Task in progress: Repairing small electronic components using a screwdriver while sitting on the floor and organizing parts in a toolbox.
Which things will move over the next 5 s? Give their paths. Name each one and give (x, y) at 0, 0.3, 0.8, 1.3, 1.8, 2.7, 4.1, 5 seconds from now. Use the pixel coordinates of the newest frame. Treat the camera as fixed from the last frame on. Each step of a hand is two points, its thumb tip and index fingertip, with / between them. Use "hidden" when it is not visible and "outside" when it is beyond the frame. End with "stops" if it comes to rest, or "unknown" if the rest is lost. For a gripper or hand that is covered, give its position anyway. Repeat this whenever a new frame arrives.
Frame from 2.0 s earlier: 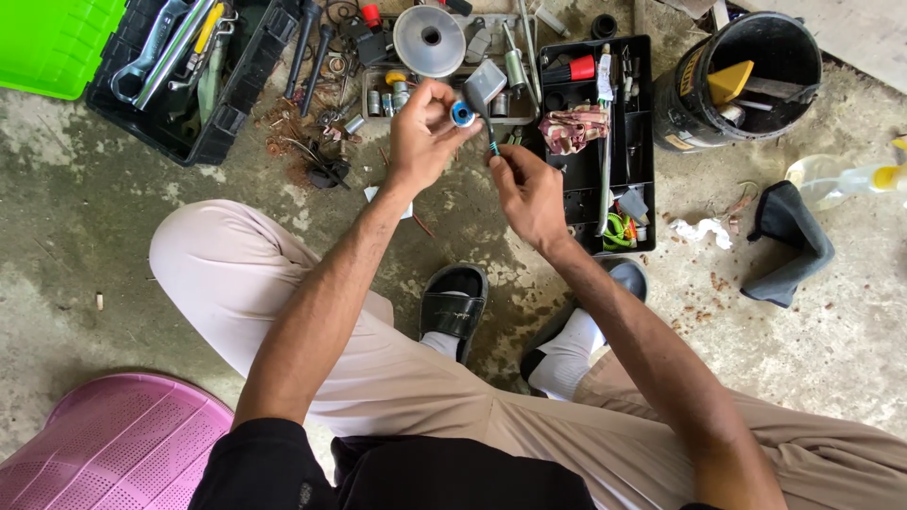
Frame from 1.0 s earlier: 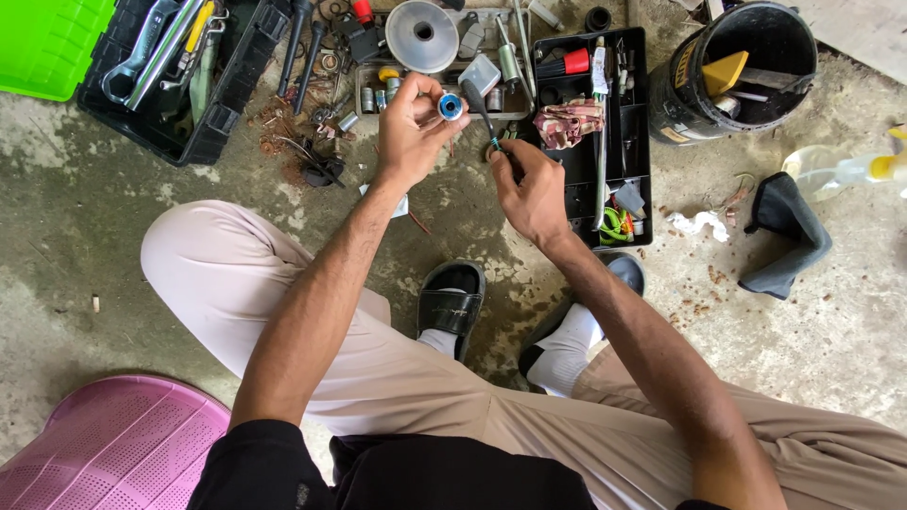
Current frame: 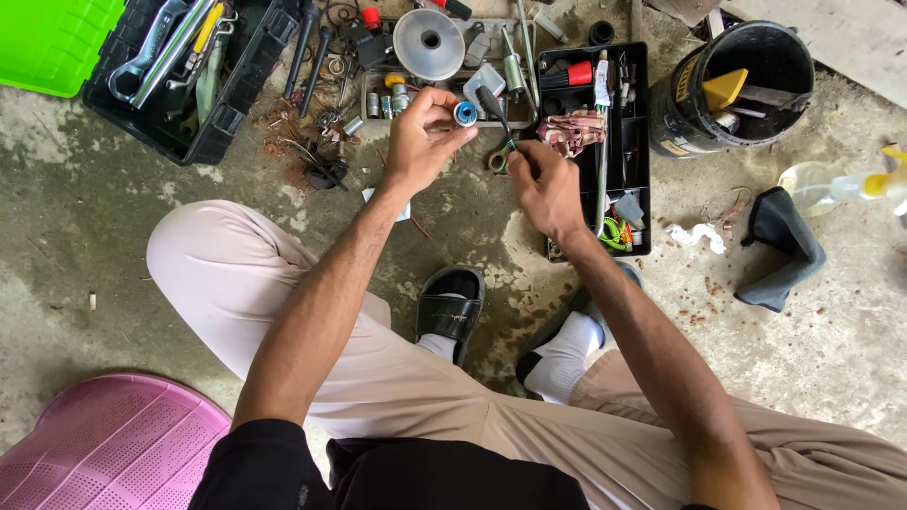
blue and silver cylindrical component: (465, 113) (473, 115) (473, 120) (471, 118) (475, 120) (479, 120) (486, 117) (485, 125)
black and teal toothbrush: (509, 137) (507, 146) (511, 145) (538, 156) (514, 153) (512, 152) (526, 147) (623, 197)
left hand: (475, 132)/(460, 108) (477, 139)/(466, 109) (478, 138)/(465, 116) (473, 129)/(460, 109) (478, 138)/(462, 124) (481, 137)/(464, 123) (487, 137)/(481, 125) (482, 137)/(483, 120)
right hand: (515, 154)/(509, 150) (514, 155)/(513, 141) (524, 155)/(522, 140) (540, 162)/(534, 154) (524, 164)/(522, 148) (518, 160)/(518, 148) (533, 157)/(529, 146) (589, 194)/(587, 193)

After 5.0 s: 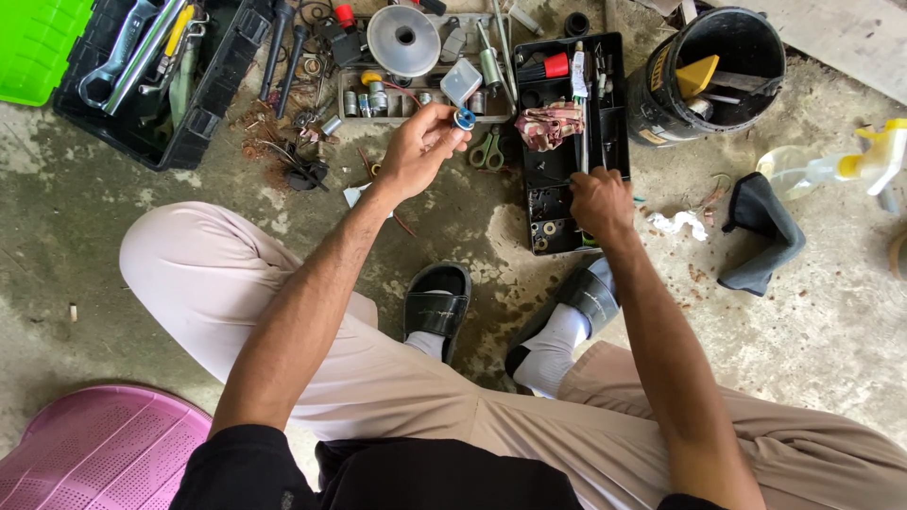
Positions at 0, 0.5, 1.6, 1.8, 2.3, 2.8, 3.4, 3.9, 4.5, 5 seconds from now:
black and teal toothbrush: (607, 187) (602, 192) (516, 145) (517, 147) (541, 147) (530, 135) (536, 137) (514, 152) (518, 137) (527, 133)
left hand: (461, 131)/(462, 114) (465, 140)/(462, 117) (473, 143)/(479, 131) (470, 142)/(478, 130) (458, 128)/(471, 121) (463, 128)/(473, 119) (450, 112)/(470, 126) (459, 127)/(471, 129) (455, 126)/(470, 117) (453, 124)/(469, 119)
right hand: (573, 186)/(571, 184) (570, 193)/(568, 190) (511, 146)/(514, 143) (515, 147)/(518, 144) (536, 149)/(537, 146) (527, 139)/(525, 135) (538, 142)/(540, 138) (513, 150)/(513, 143) (518, 142)/(515, 147) (531, 137)/(533, 135)

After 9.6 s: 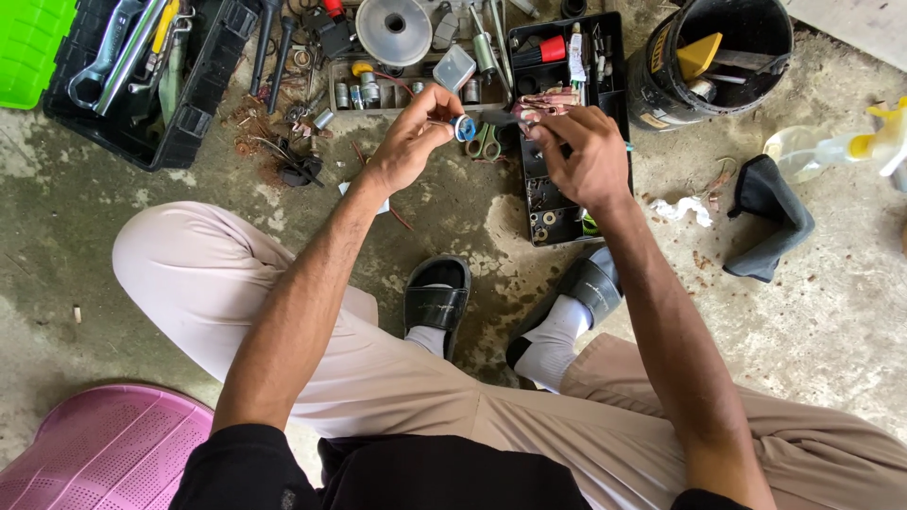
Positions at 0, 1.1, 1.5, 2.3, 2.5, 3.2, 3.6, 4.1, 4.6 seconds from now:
blue and silver cylindrical component: (463, 129) (460, 109) (458, 112) (444, 109) (418, 101) (401, 83) (412, 87) (431, 83) (449, 84)
black and teal toothbrush: (527, 122) (577, 159) (583, 175) (581, 162) (577, 142) (600, 180) stops
crumpled pink rag: (546, 102) (546, 102) (546, 102) (546, 102) (546, 102) (534, 90) (527, 103) (529, 129) (534, 146)
left hand: (450, 131)/(460, 119) (442, 112)/(469, 102) (449, 118)/(464, 108) (438, 121)/(450, 103) (419, 111)/(422, 93) (403, 96)/(401, 76) (417, 100)/(410, 73) (435, 95)/(430, 69) (453, 96)/(449, 70)
right hand: (535, 127)/(539, 121) (573, 164)/(581, 161) (572, 181)/(586, 172) (573, 169)/(586, 164) (556, 155)/(562, 155) (517, 140)/(522, 131) (544, 133)/(541, 102) (524, 160)/(534, 137) (564, 129)/(567, 135)

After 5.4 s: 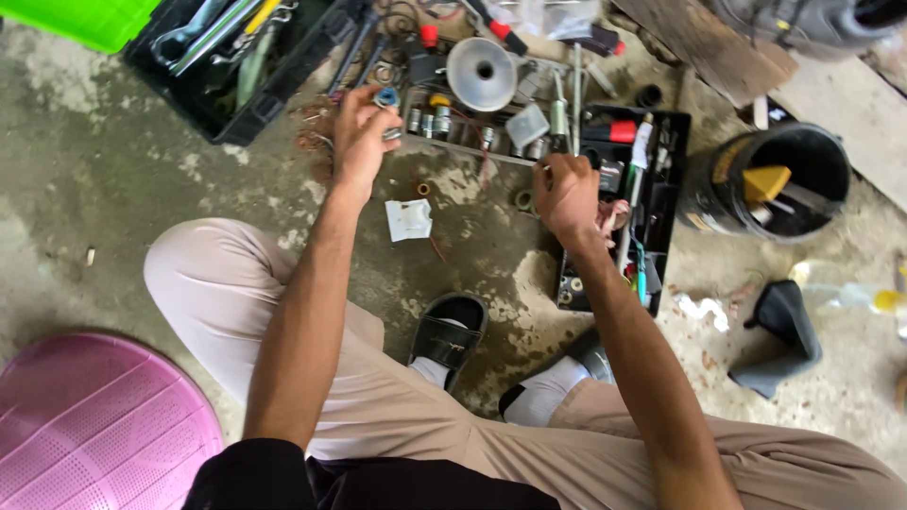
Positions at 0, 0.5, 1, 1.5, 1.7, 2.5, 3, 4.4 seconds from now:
blue and silver cylindrical component: (385, 99) (374, 98) (416, 22) (460, 66) (476, 63) (479, 75) (483, 74) (734, 71)
small thin metal blade: (486, 173) (486, 173) (486, 173) (486, 173) (486, 173) (485, 170) hidden (751, 89)
left hand: (390, 110)/(382, 91) (377, 103)/(372, 99) (427, 42)/(418, 4) (457, 83)/(463, 52) (471, 80)/(477, 48) (473, 85)/(482, 57) (477, 93)/(488, 59) (715, 91)/(756, 48)
right hand: (538, 166)/(545, 168) (475, 199)/(471, 190) (492, 177)/(482, 169) (477, 180)/(477, 163) (476, 188)/(475, 178) (472, 188)/(470, 180) (470, 194)/(472, 186) (766, 96)/(783, 74)

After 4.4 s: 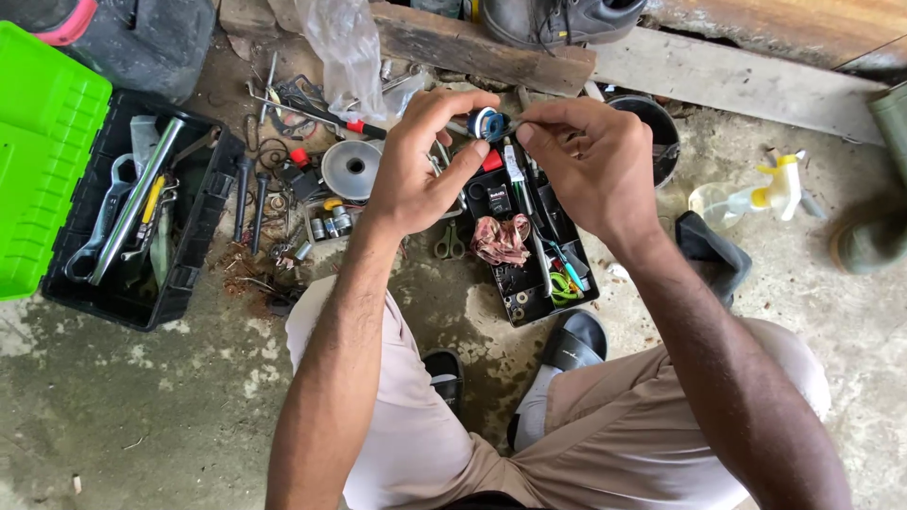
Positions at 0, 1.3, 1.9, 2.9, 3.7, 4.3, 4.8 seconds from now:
blue and silver cylindrical component: (488, 125) (495, 124) (493, 129) (500, 133) (496, 133) (500, 146) (505, 157)
small thin metal blade: (514, 126) (513, 120) (512, 127) (517, 122) (515, 130) (528, 129) (519, 145)
left hand: (483, 144)/(493, 103) (498, 144)/(493, 100) (495, 150)/(493, 106) (491, 150)/(508, 106) (484, 151)/(503, 107) (481, 154)/(507, 114) (487, 162)/(513, 132)
right hand: (522, 129)/(525, 110) (522, 123)/(517, 124) (515, 129)/(510, 140) (519, 127)/(516, 130) (515, 142)/(516, 131) (524, 143)/(524, 96) (523, 149)/(524, 138)

